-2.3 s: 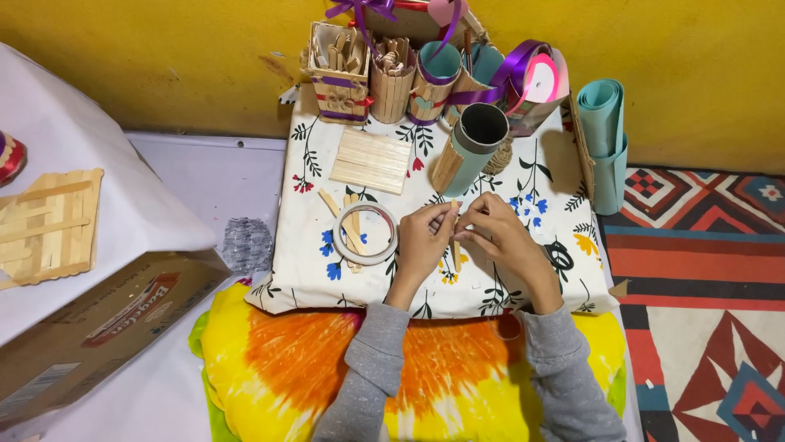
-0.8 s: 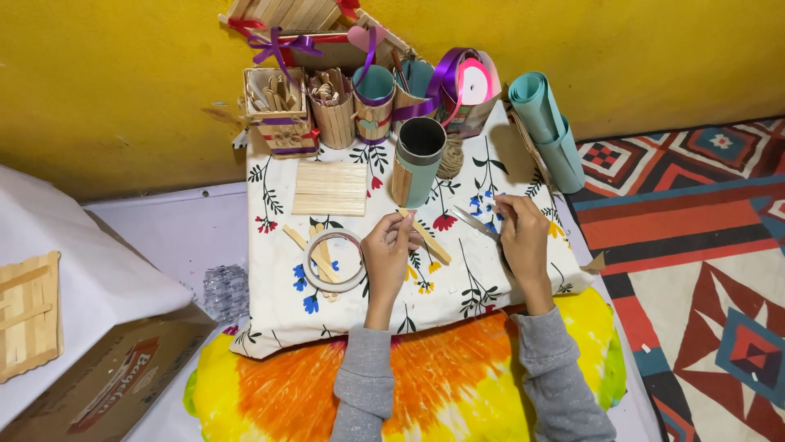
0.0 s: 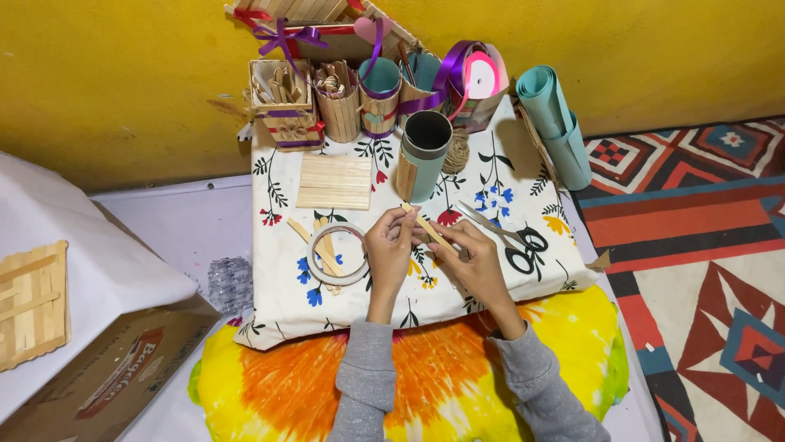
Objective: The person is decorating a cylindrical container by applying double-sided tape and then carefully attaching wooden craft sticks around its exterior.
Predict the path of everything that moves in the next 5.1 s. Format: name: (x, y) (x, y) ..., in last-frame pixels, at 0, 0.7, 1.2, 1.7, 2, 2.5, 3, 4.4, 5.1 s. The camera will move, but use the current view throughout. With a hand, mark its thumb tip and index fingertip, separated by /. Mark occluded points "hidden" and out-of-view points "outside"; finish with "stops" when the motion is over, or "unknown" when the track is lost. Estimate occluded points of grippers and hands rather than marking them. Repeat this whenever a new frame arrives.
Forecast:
teal cylindrical container: (422, 157) (422, 157) (421, 155) (423, 194) (423, 230) stops
wooden craft stick: (429, 231) (425, 233) (452, 200) (447, 223) (446, 244) (466, 240) (435, 241) stops
left hand: (414, 211)/(418, 209) (410, 214)/(416, 211) (429, 180)/(386, 138) (443, 190)/(396, 158) (443, 221)/(397, 212) (432, 263)/(419, 221) (443, 292)/(408, 214) (441, 286)/(407, 215) (438, 287)/(406, 217)
right hand: (432, 248)/(432, 223) (447, 256)/(439, 254) (476, 175)/(467, 181) (479, 189)/(469, 198) (469, 213)/(459, 218) (473, 200)/(461, 200) (434, 207)/(433, 196) (433, 216)/(433, 202) (431, 217)/(427, 200)

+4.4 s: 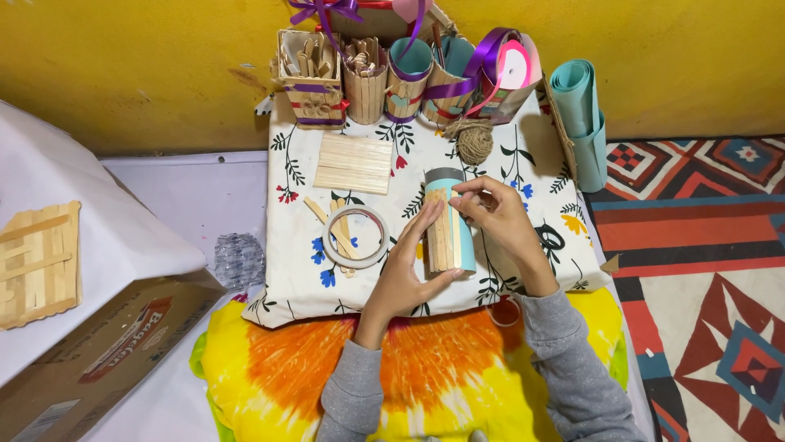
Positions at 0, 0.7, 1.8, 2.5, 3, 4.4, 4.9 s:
teal cylindrical container: (449, 221) (448, 220) (447, 221) (449, 222) (449, 221) (459, 160) (454, 156)
wooden craft stick: (455, 231) (453, 229) (453, 230) (451, 231) (449, 230) (440, 179) (437, 180)
right hand: (456, 205)/(456, 190) (454, 205)/(451, 188) (451, 244)/(467, 213) (448, 218)/(471, 193) (443, 242)/(465, 218) (428, 194)/(469, 153) (415, 215)/(452, 187)

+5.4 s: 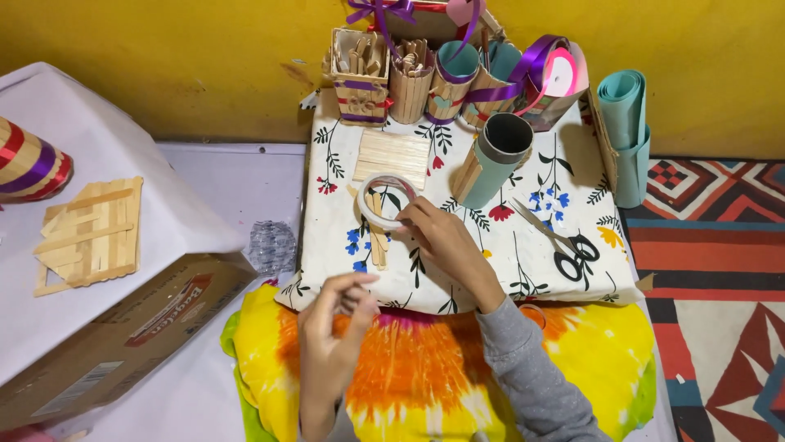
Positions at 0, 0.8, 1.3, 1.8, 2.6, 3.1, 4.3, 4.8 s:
wooden craft stick: hidden (369, 225) (363, 219) (398, 234) (470, 226) (469, 227) (468, 243) (475, 247)
roll of double-sided tape: (388, 200) (397, 175) stops
left hand: (373, 304)/(378, 288) (388, 276)/(351, 229) (360, 229)/(347, 213) (382, 227)/(377, 213) (441, 236)/(440, 220) (439, 232)/(444, 226) (451, 240)/(445, 236) (419, 204)/(415, 189)
right hand: (402, 228)/(402, 221) (371, 245)/(379, 230) (392, 240)/(385, 232) (426, 251)/(416, 247) (517, 280)/(516, 259) (527, 251)/(524, 250) (484, 250)/(478, 242) (486, 250)/(481, 244)

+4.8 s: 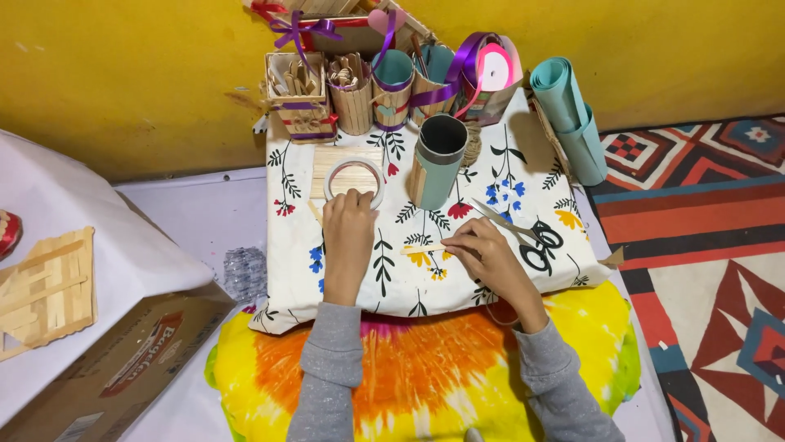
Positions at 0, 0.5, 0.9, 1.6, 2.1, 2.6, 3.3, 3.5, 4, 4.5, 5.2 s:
roll of double-sided tape: (355, 184) (368, 220) (384, 258) (383, 276) (379, 266) (379, 259) (376, 261) (375, 262) (379, 267) stops
black-handled scissors: (518, 232) (518, 232) (518, 232) (518, 232) (518, 232) (521, 235) (534, 247) (468, 271) (447, 251) (453, 249) (461, 245)
left hand: (376, 213)/(371, 198) (385, 249)/(376, 234) (402, 290)/(379, 265) (401, 296)/(385, 262) (400, 299)/(381, 246) (393, 292)/(377, 244) (392, 294)/(373, 232) (390, 292)/(375, 229) (395, 302)/(388, 240) (399, 300)/(392, 241) (408, 299)/(376, 213)
right hand: (447, 249)/(442, 243) (434, 253)/(428, 238) (386, 280)/(393, 280) (390, 294)/(387, 288) (392, 272)/(380, 267) (544, 259)/(552, 242) (556, 285)/(565, 258) (508, 299)/(509, 269) (483, 270)/(481, 250) (481, 264)/(480, 250) (490, 260)/(492, 238)

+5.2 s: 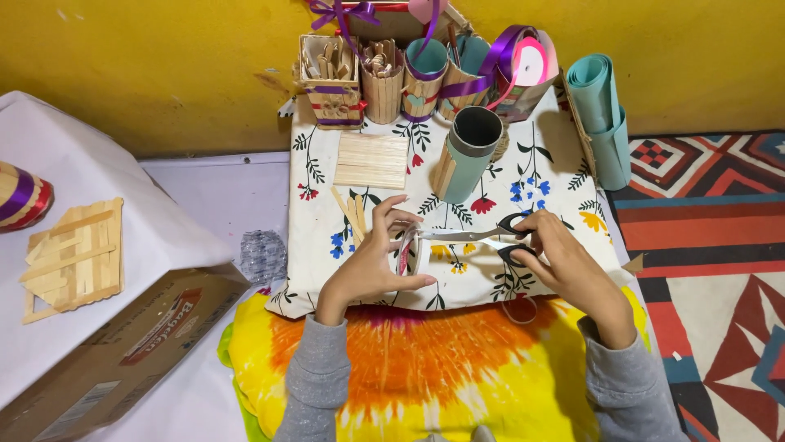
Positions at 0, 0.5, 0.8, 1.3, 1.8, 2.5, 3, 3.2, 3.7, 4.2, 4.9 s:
roll of double-sided tape: (408, 253) (374, 193) (370, 185) stops
black-handled scissors: (485, 238) (560, 223) stops
small piece of white tape: hidden hidden hidden hidden (453, 257) (461, 241) (455, 239) (452, 241) stops
left hand: (432, 287)/(404, 199) (395, 220)/(365, 143) (391, 204)/(364, 136) (406, 246)/(397, 211) (424, 286)/(448, 261) (441, 261)/(432, 230) (452, 251)/(447, 218) (450, 248)/(444, 218) (456, 243)/(444, 221) stops
right hand: (514, 254)/(517, 232) (574, 249)/(593, 233) (569, 249)/(585, 232) (515, 251)/(515, 240) (457, 264)/(457, 259) (487, 237)/(488, 237) (468, 235)/(465, 236) stops

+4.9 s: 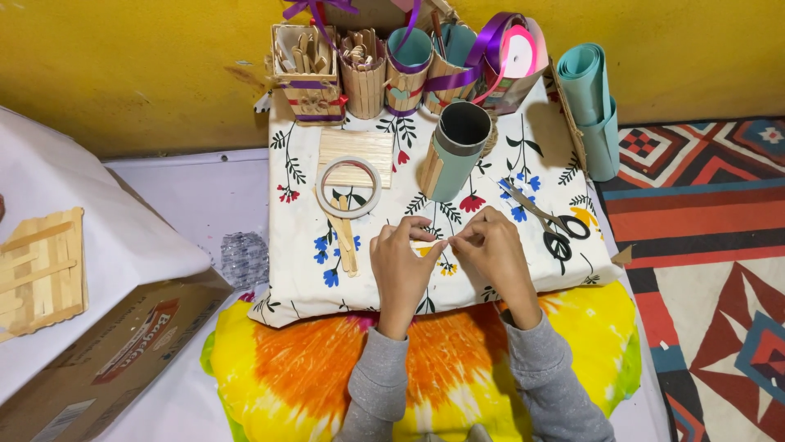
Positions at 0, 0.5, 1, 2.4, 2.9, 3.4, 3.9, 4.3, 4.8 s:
wooden craft stick: (443, 243) (445, 243) (436, 228) (431, 253) (430, 249) (429, 244) (429, 247) (427, 251) (426, 253)
left hand: (446, 241)/(430, 224) (444, 243)/(431, 226) (434, 232)/(420, 210) (418, 222)/(421, 216) (428, 215)/(430, 207) (418, 210)/(426, 203) (415, 212)/(421, 206) stops
right hand: (455, 239)/(457, 240) (461, 242)/(468, 225) (448, 245)/(446, 235) (431, 258)/(426, 255) (432, 252)/(425, 250) (430, 254)/(426, 247) (427, 252)/(432, 237) (429, 252)/(427, 245) (424, 252)/(425, 248)

